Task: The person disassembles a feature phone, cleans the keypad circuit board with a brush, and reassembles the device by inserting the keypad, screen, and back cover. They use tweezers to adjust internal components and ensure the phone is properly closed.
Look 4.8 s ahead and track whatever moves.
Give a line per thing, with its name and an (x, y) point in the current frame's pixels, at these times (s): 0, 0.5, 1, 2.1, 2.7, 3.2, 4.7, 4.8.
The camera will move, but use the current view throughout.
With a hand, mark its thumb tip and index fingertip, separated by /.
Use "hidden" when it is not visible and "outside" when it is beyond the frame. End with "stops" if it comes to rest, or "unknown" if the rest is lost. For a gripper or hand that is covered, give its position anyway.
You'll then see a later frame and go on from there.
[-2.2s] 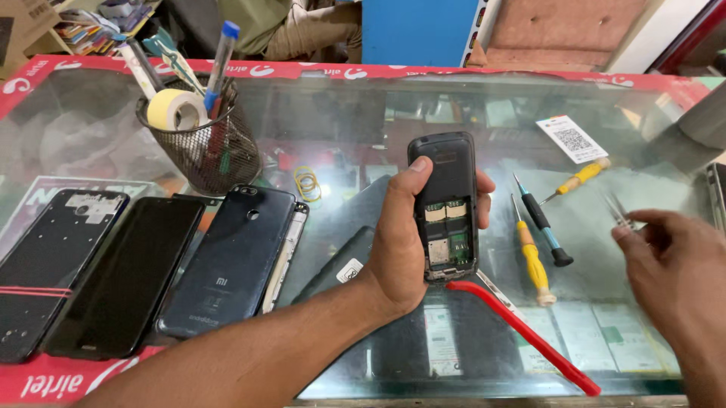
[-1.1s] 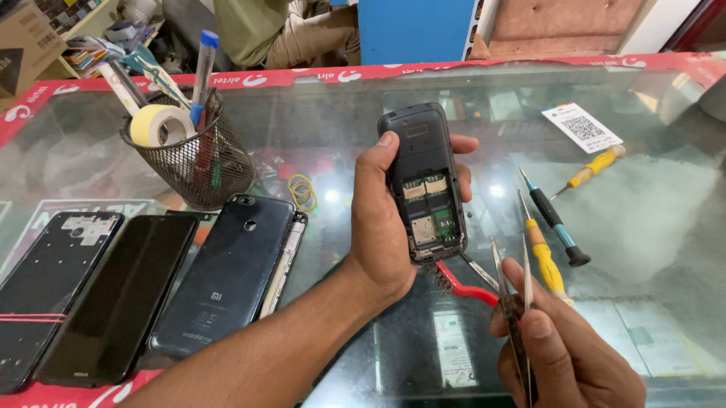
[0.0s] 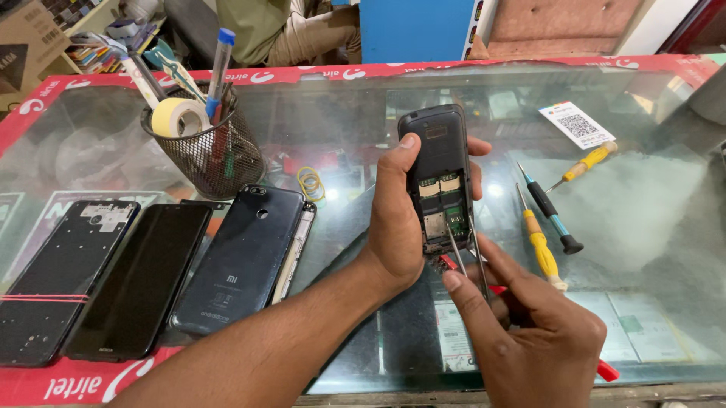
black feature phone: (438, 181) (446, 187) (453, 193) (457, 196) stops
left hand: (406, 135)/(482, 150) (415, 144)/(491, 158) (426, 151)/(498, 166) (433, 159)/(502, 171) stops
right hand: (460, 278)/(488, 237) (458, 277)/(478, 247) (460, 276)/(479, 253) stops

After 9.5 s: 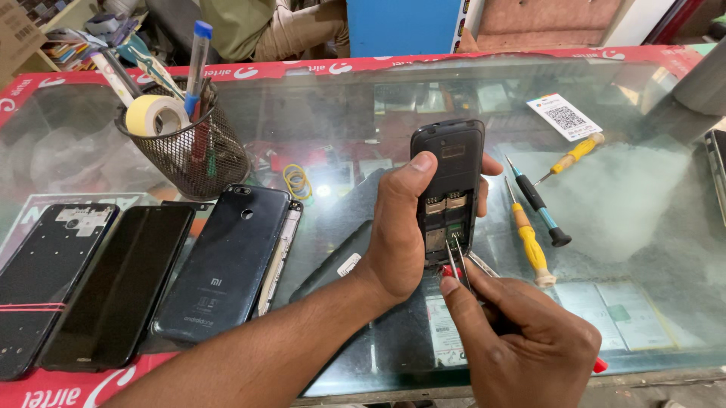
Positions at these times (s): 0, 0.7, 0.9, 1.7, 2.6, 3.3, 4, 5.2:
left hand: (420, 157)/(490, 172) (423, 159)/(492, 174) (422, 160)/(492, 172) (424, 160)/(496, 172) (427, 162)/(495, 176) (426, 166)/(494, 176) (430, 166)/(500, 178) (441, 171)/(502, 184)

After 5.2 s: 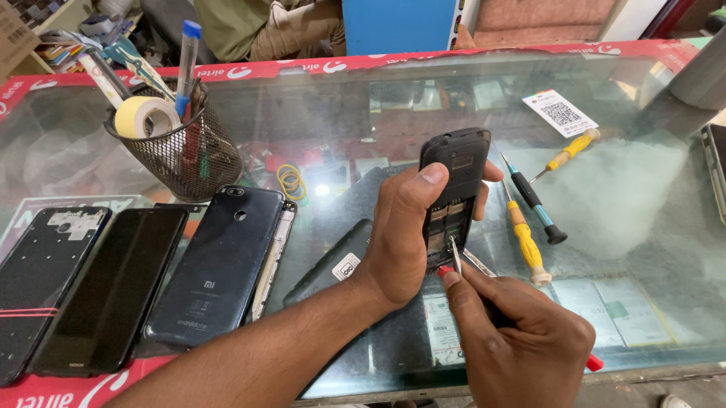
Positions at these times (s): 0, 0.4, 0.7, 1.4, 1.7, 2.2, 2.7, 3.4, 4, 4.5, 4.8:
left hand: (433, 170)/(495, 182) (425, 165)/(493, 178) (419, 162)/(489, 173) (421, 162)/(493, 177) stops

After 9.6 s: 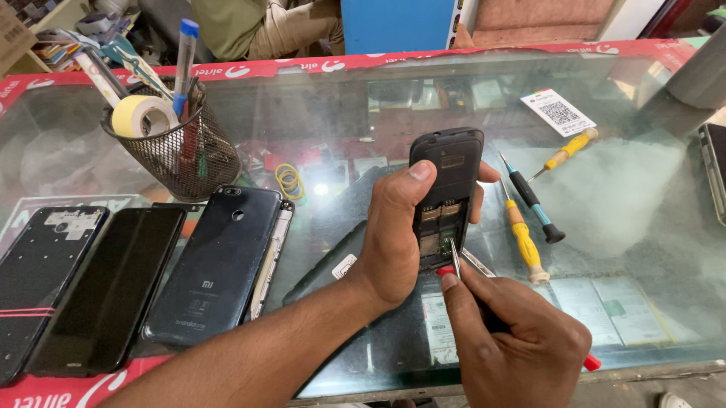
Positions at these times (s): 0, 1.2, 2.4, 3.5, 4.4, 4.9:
black feature phone: (444, 201) (445, 202) (401, 262) (421, 242) (406, 247) (409, 249)
metal tweezers: (459, 282) (459, 285) (575, 346) (626, 286) stops
black phone battery: hidden hidden hidden (352, 292) (409, 268) (412, 268)
left hand: (418, 165)/(490, 180) (421, 167)/(492, 180) (359, 199)/(437, 210) (356, 286)/(326, 251) (429, 265)/(413, 227) (408, 293)/(388, 237)
right hand: (455, 275)/(462, 257) (453, 277)/(462, 259) (582, 277)/(585, 244) (423, 271)/(424, 225) (436, 255)/(407, 218) (428, 268)/(413, 218)

